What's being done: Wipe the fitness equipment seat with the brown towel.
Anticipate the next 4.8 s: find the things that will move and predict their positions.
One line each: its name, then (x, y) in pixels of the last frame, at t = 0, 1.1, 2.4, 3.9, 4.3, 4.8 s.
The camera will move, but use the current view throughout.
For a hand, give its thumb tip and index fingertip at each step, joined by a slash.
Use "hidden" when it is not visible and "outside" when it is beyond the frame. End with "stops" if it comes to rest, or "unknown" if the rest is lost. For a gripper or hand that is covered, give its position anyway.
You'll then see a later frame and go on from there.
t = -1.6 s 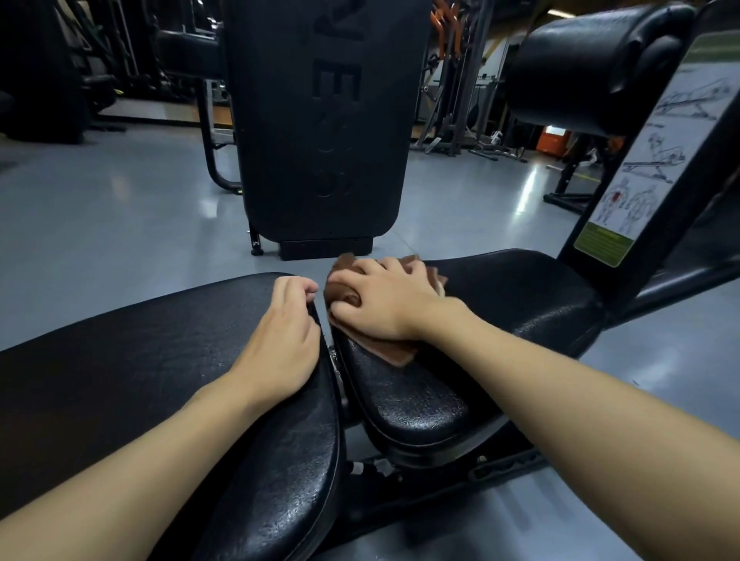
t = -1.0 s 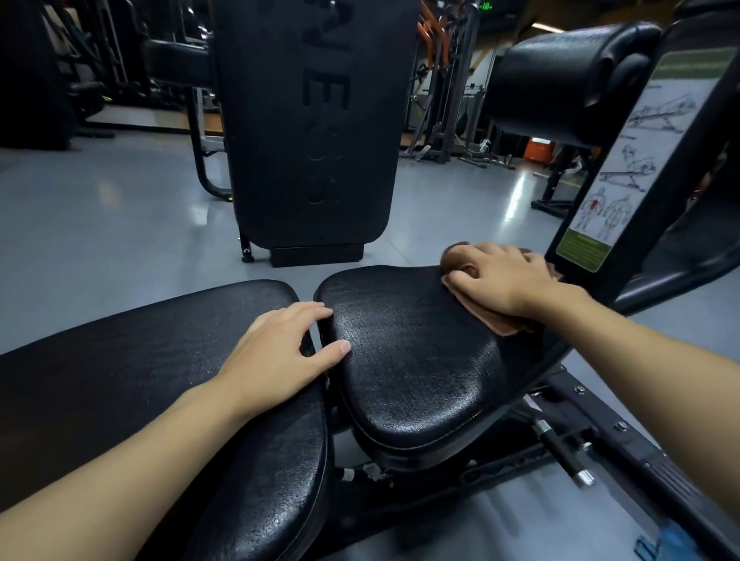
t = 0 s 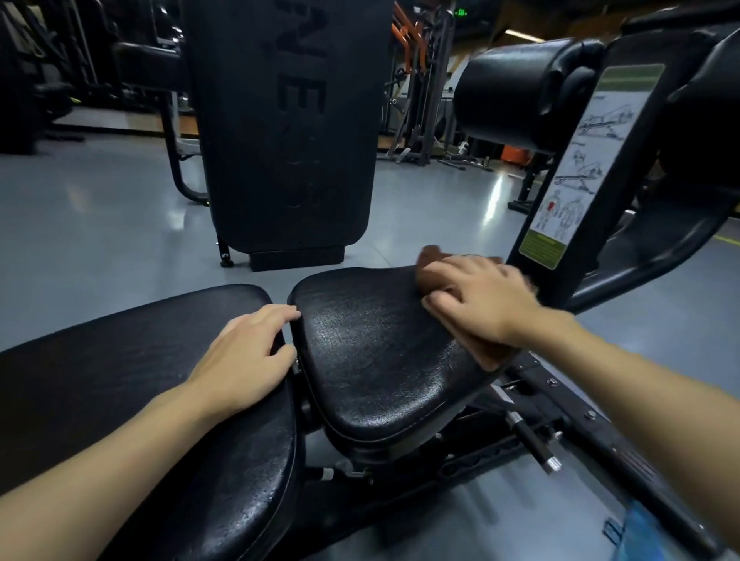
brown towel: (474, 305) (497, 316) (463, 368) (503, 300) (506, 300) (491, 278)
left hand: (286, 341)/(302, 306) (299, 339)/(313, 308) (350, 339)/(357, 309) (365, 323)/(327, 280) (362, 331)/(325, 270) (357, 336)/(324, 268)
right hand: (430, 290)/(424, 267) (468, 291)/(470, 273) (444, 351)/(467, 320) (475, 278)/(485, 253) (478, 295)/(486, 265) (464, 265)/(478, 253)

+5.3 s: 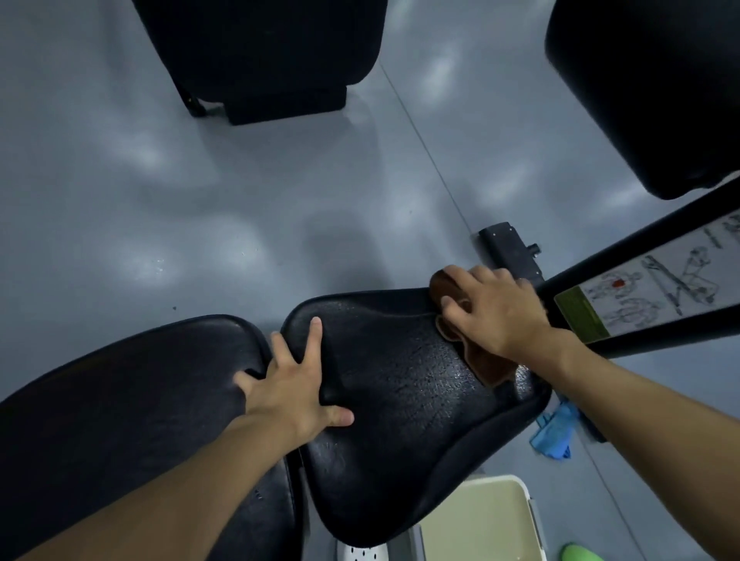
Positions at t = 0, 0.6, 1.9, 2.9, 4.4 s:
brown towel: (476, 327) (453, 320) (322, 344) (318, 396) (359, 510)
left hand: (353, 412)/(314, 312) (353, 412)/(312, 318) (276, 408)/(229, 351) (260, 457)/(242, 393) (275, 530)/(282, 489)
right hand: (442, 298)/(448, 266) (415, 291)/(422, 276) (261, 351)/(276, 319) (294, 467)/(301, 438) (356, 524)/(344, 511)

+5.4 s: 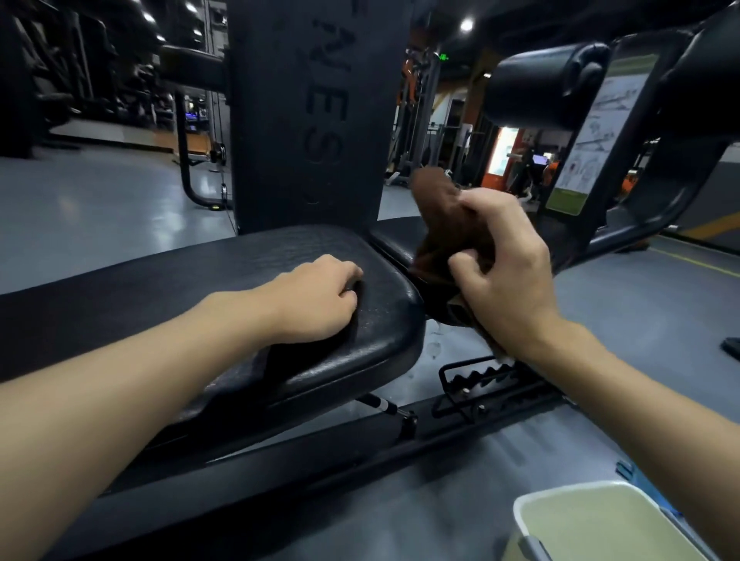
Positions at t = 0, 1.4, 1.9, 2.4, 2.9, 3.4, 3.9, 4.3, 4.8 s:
brown towel: (451, 245) (327, 244) (355, 273) (353, 296) (311, 238) (340, 319) (297, 263) (282, 248) (289, 325)
left hand: (349, 290)/(361, 284) (264, 304)/(281, 265) (263, 304)/(278, 265) (219, 308)/(245, 262) (220, 321)/(247, 266) (217, 306)/(243, 265) (187, 320)/(212, 271) (190, 328)/(212, 271) (204, 324)/(204, 272)
right hand: (464, 252)/(458, 199) (304, 233)/(309, 219) (322, 273)/(325, 261) (308, 286)/(320, 264) (284, 229)/(298, 225) (303, 330)/(305, 294) (262, 258)/(271, 238) (250, 241)/(263, 232) (237, 326)/(247, 284)

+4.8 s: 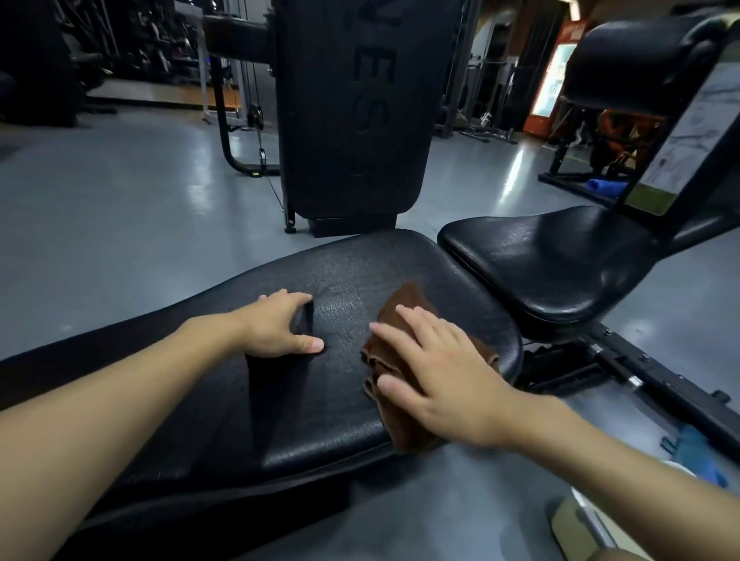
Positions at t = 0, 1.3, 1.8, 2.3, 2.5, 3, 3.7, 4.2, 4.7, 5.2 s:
brown towel: (419, 364) (369, 297) (384, 377) (335, 273) (336, 274) (343, 384) (306, 283) (303, 373) (288, 369) (264, 291)
left hand: (330, 349)/(313, 292) (381, 277)/(373, 263) (415, 369)/(396, 325) (348, 252)/(338, 246) (344, 256)/(340, 247) (365, 394)/(356, 341) (313, 264)/(309, 254) (322, 368)/(325, 337) (315, 348)/(313, 321) (279, 279)/(283, 266)
right hand: (383, 370)/(372, 322) (425, 285)/(414, 266) (398, 288)/(386, 273) (394, 293)/(379, 274) (394, 294)/(379, 274) (387, 297)/(378, 278) (362, 308)/(349, 286) (362, 307)/(348, 286) (346, 313)/(337, 288) (347, 310)/(336, 287)

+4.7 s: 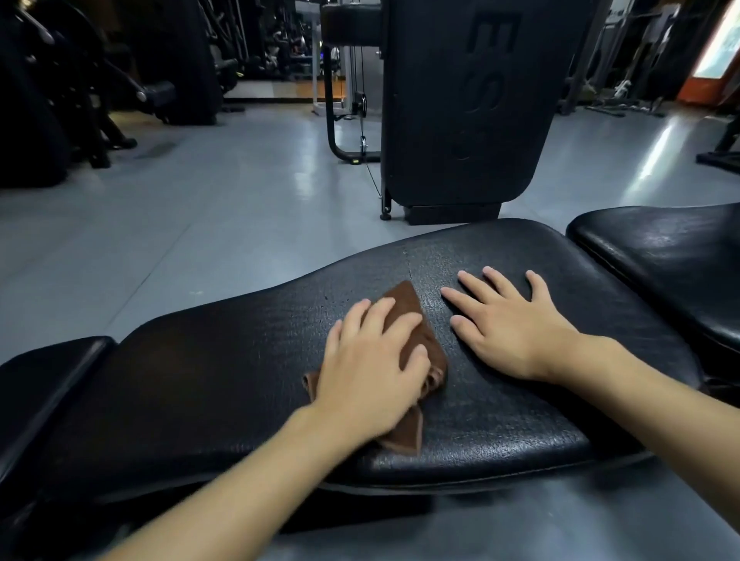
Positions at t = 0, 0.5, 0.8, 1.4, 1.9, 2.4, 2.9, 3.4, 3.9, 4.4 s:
brown towel: (387, 364) (364, 278) (349, 382) (333, 391) (312, 377) (319, 363) (325, 422) (325, 292) (310, 347) (313, 375)
left hand: (419, 348)/(415, 316) (380, 267)/(384, 254) (376, 382)/(394, 345) (356, 337)/(336, 309) (319, 323)/(331, 293) (300, 292)/(314, 284) (382, 406)/(374, 345) (352, 269)/(346, 250) (350, 329)/(350, 299) (352, 354)/(333, 304)
right hand: (453, 311)/(443, 282) (454, 309)/(442, 281) (454, 307)/(441, 281) (371, 338)/(379, 318) (350, 306)/(356, 298) (358, 273)/(371, 274) (401, 336)/(391, 310) (400, 338)/(394, 304) (400, 338)/(393, 304) (371, 334)/(367, 304)

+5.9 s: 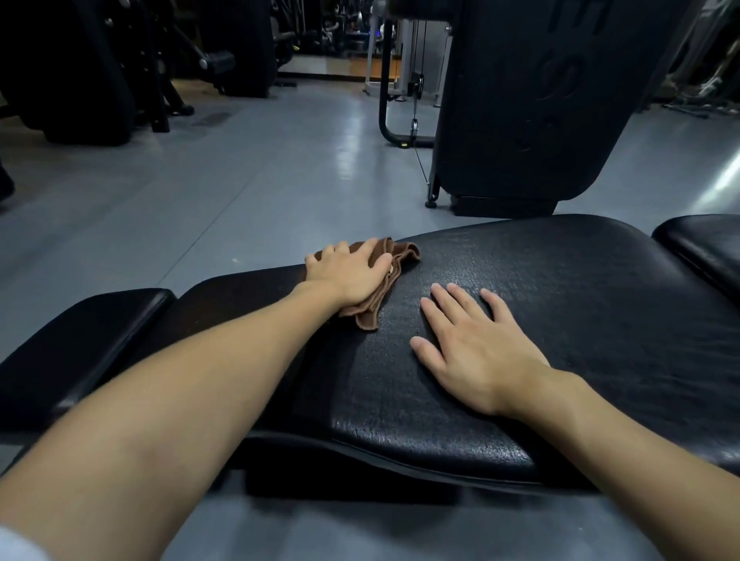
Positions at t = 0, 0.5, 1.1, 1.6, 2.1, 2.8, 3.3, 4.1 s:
brown towel: (361, 280) (322, 408) (326, 306) (308, 337) (288, 389) (286, 322) (247, 393) (245, 339)
left hand: (387, 255)/(374, 241) (357, 401)/(351, 340) (349, 279)/(340, 259) (334, 310)/(331, 281) (330, 376)/(336, 324) (311, 303)/(318, 279) (286, 379)/(292, 326) (271, 324)/(280, 292)
right hand: (420, 334)/(421, 290) (417, 340)/(418, 300) (389, 348)/(396, 302) (388, 350)/(395, 303) (369, 328)/(365, 301) (362, 338)/(362, 300) (340, 328)/(336, 300) (336, 332)/(333, 299)

